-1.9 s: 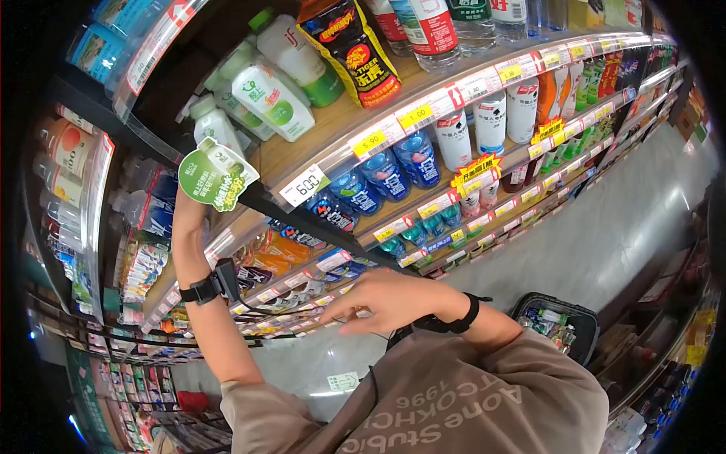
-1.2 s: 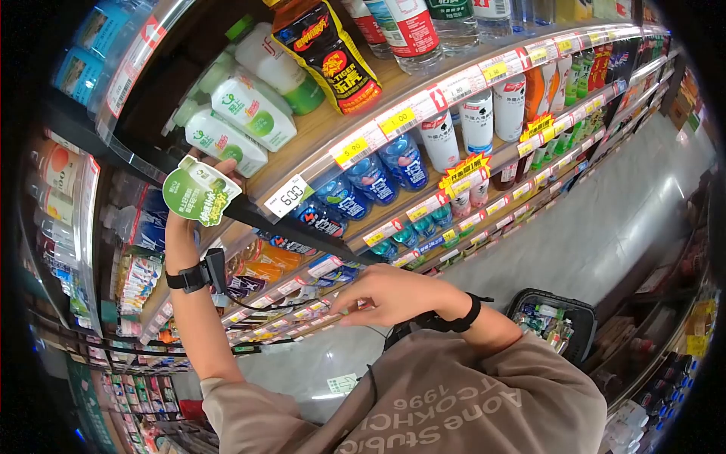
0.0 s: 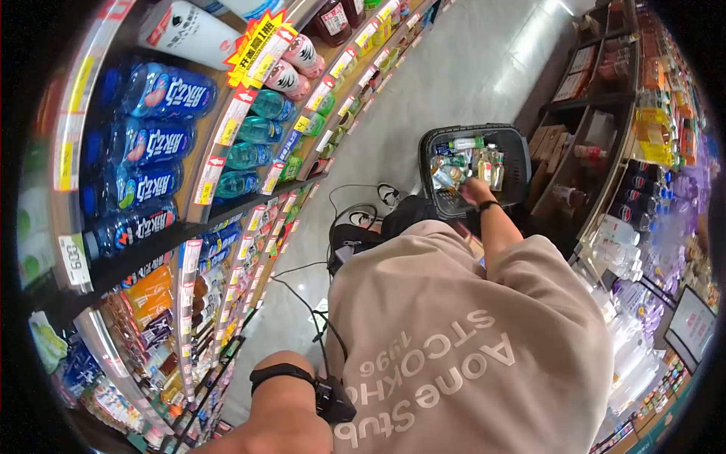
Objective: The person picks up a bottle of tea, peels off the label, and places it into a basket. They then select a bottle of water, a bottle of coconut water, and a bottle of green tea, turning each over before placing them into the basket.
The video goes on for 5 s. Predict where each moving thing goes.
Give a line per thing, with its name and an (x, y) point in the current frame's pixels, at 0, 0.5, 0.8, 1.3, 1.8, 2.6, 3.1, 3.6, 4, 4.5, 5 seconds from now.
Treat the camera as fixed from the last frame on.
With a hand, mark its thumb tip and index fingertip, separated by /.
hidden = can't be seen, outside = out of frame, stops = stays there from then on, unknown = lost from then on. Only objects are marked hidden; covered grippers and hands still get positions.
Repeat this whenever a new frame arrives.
yellow tea bottle with green neck label: (498, 174) (498, 174) (498, 174) (498, 174) (498, 174) (498, 174) (498, 174) (496, 172) (494, 171) (471, 154) (314, 223)
right hand: (464, 178)/(465, 181) (459, 173)/(457, 174) (437, 169)/(434, 168) (422, 166)/(421, 170) (408, 182)/(410, 181) (481, 213)/(477, 213) (489, 172)/(490, 176) unknown

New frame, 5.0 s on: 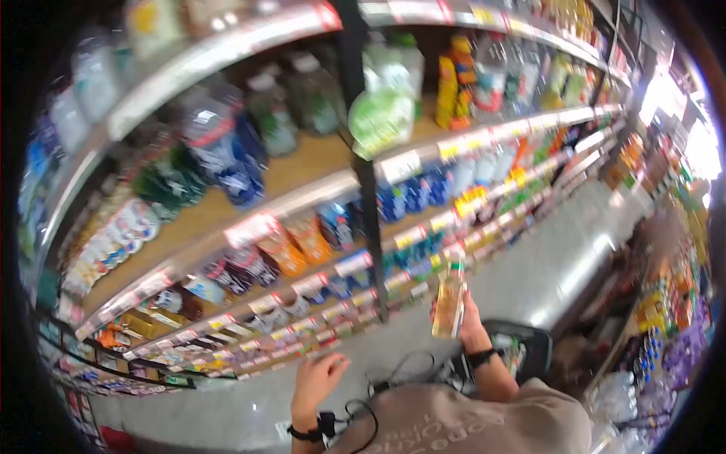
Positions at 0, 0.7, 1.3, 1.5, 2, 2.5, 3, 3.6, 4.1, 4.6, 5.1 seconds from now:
yellow tea bottle with green neck label: (449, 301) (423, 274) (498, 262) (492, 259) (477, 272) (492, 265) (489, 263) (480, 279) (485, 280) stops
left hand: (349, 363)/(342, 359) (332, 363)/(326, 359) (410, 319)/(408, 313) (465, 314)/(458, 286) (506, 310)/(484, 278) (520, 306)/(504, 276) (517, 306)/(500, 278) (516, 308)/(499, 282) stops
right hand: (468, 287)/(441, 289) (431, 275)/(415, 259) (535, 248)/(492, 236) (509, 264)/(496, 239) (514, 297)/(494, 248) (522, 284)/(511, 253) (519, 284)/(506, 251) (513, 301)/(498, 261) (514, 304)/(500, 272) (517, 304)/(503, 267) (509, 289)/(496, 269)

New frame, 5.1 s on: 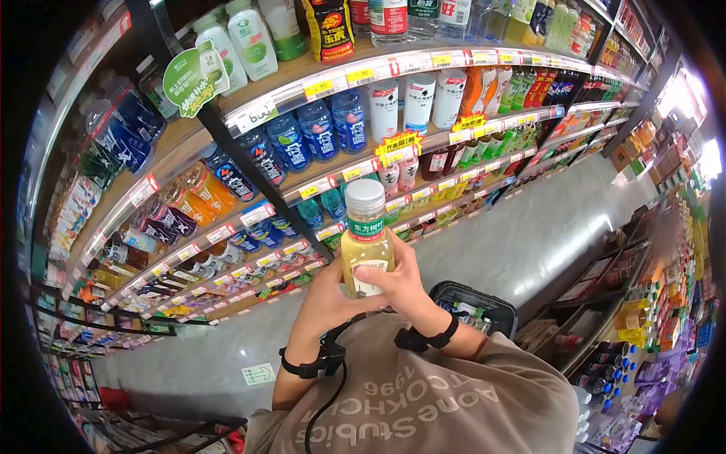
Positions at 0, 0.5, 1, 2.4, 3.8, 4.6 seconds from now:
yellow tea bottle with green neck label: (366, 246) (335, 253) (251, 267) (155, 284) (246, 269) (286, 253)
left hand: (385, 300)/(371, 256) (356, 306)/(343, 263) (281, 313)/(268, 278) (165, 313)/(170, 291) (242, 316)/(263, 283) (284, 301)/(305, 272)
right hand: (354, 270)/(355, 238) (323, 279)/(322, 244) (238, 284)/(240, 263) (151, 301)/(156, 271) (222, 298)/(258, 250) (267, 279)/(305, 234)

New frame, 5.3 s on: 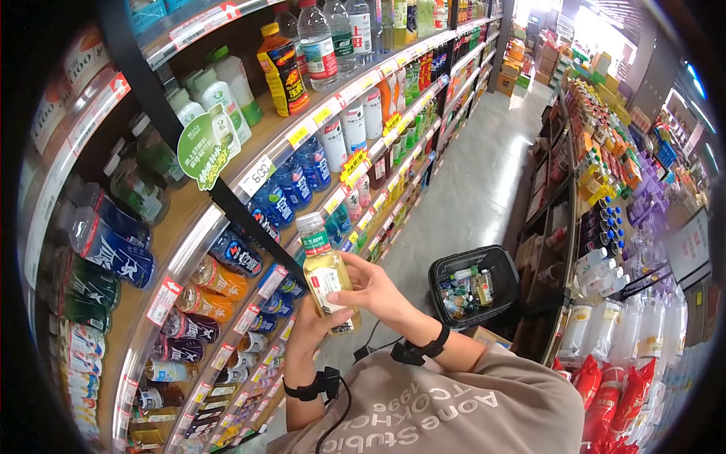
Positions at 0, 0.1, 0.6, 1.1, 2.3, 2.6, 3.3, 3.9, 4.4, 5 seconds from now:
yellow tea bottle with green neck label: (326, 276) (322, 277) (313, 277) (311, 282) (309, 286) (314, 284) (286, 294) outside outside outside
left hand: (350, 311)/(345, 287) (346, 311)/(341, 287) (337, 310)/(334, 287) (337, 315)/(332, 292) (334, 318)/(329, 295) (338, 316)/(333, 296) (314, 322)/(304, 298) (256, 450)/(232, 442) outside outside
right hand: (330, 298)/(330, 256) (326, 299)/(325, 257) (316, 299)/(314, 258) (317, 305)/(312, 260) (315, 308)/(308, 267) (319, 304)/(313, 265) (293, 313)/(281, 275) outside/(204, 448) outside outside

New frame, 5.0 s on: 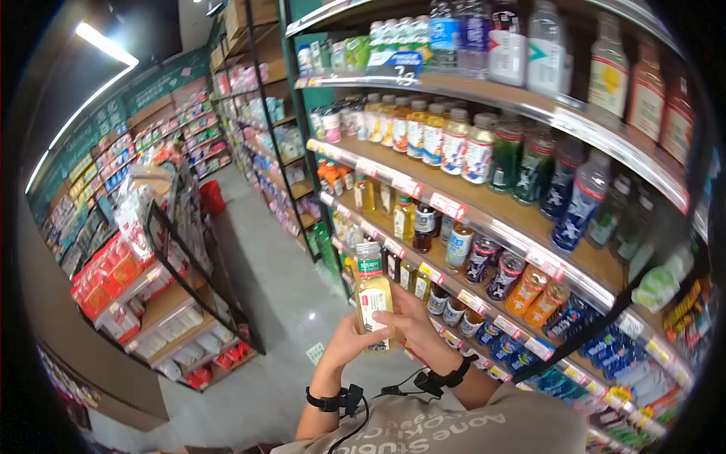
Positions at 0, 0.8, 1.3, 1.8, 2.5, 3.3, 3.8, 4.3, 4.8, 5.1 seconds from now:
yellow tea bottle with green neck label: (374, 300) (330, 271) (346, 226) (339, 225) (379, 204) stops
left hand: (388, 332)/(383, 313) (332, 283)/(331, 277) (337, 238)/(341, 231) (318, 232)/(334, 222) (305, 229)/(314, 226) (312, 240)/(320, 240) (361, 325)/(371, 330) (424, 391)/(433, 397) (509, 412)/(512, 416) (527, 427)/(526, 427)
right hand: (375, 315)/(373, 286) (326, 272)/(329, 258) (335, 225)/(349, 216) (320, 221)/(341, 216) (368, 209)/(385, 195) (358, 226)/(378, 214) (356, 393)/(367, 402) (383, 437)/(389, 443) outside outside

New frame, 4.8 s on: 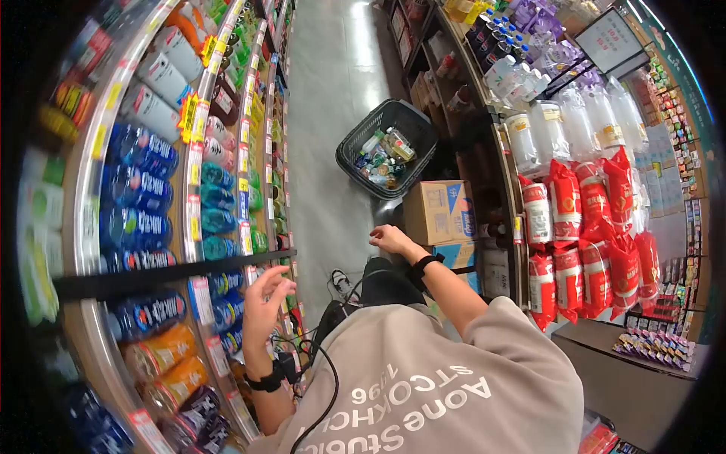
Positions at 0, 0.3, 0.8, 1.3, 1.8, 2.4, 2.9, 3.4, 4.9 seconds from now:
black shopping basket: (387, 148) (387, 148) (387, 152) (377, 152) (351, 175) (358, 215) (372, 241) (376, 269) (378, 266)
left hand: (289, 284)/(288, 270) (284, 230)/(284, 226) (299, 216)/(297, 218) (308, 246)/(306, 241) (308, 328)/(305, 320) (357, 370)/(352, 362) (372, 394)/(367, 386) (365, 444)/(360, 439) (347, 378)/(348, 382)
right hand: (372, 241)/(374, 234) (368, 207)/(373, 205) (347, 177)/(356, 164) (354, 182)/(353, 176) (348, 216)/(350, 212) (364, 268)/(367, 262) (367, 294)/(371, 290) (371, 320)/(374, 312) (372, 246)/(371, 240)

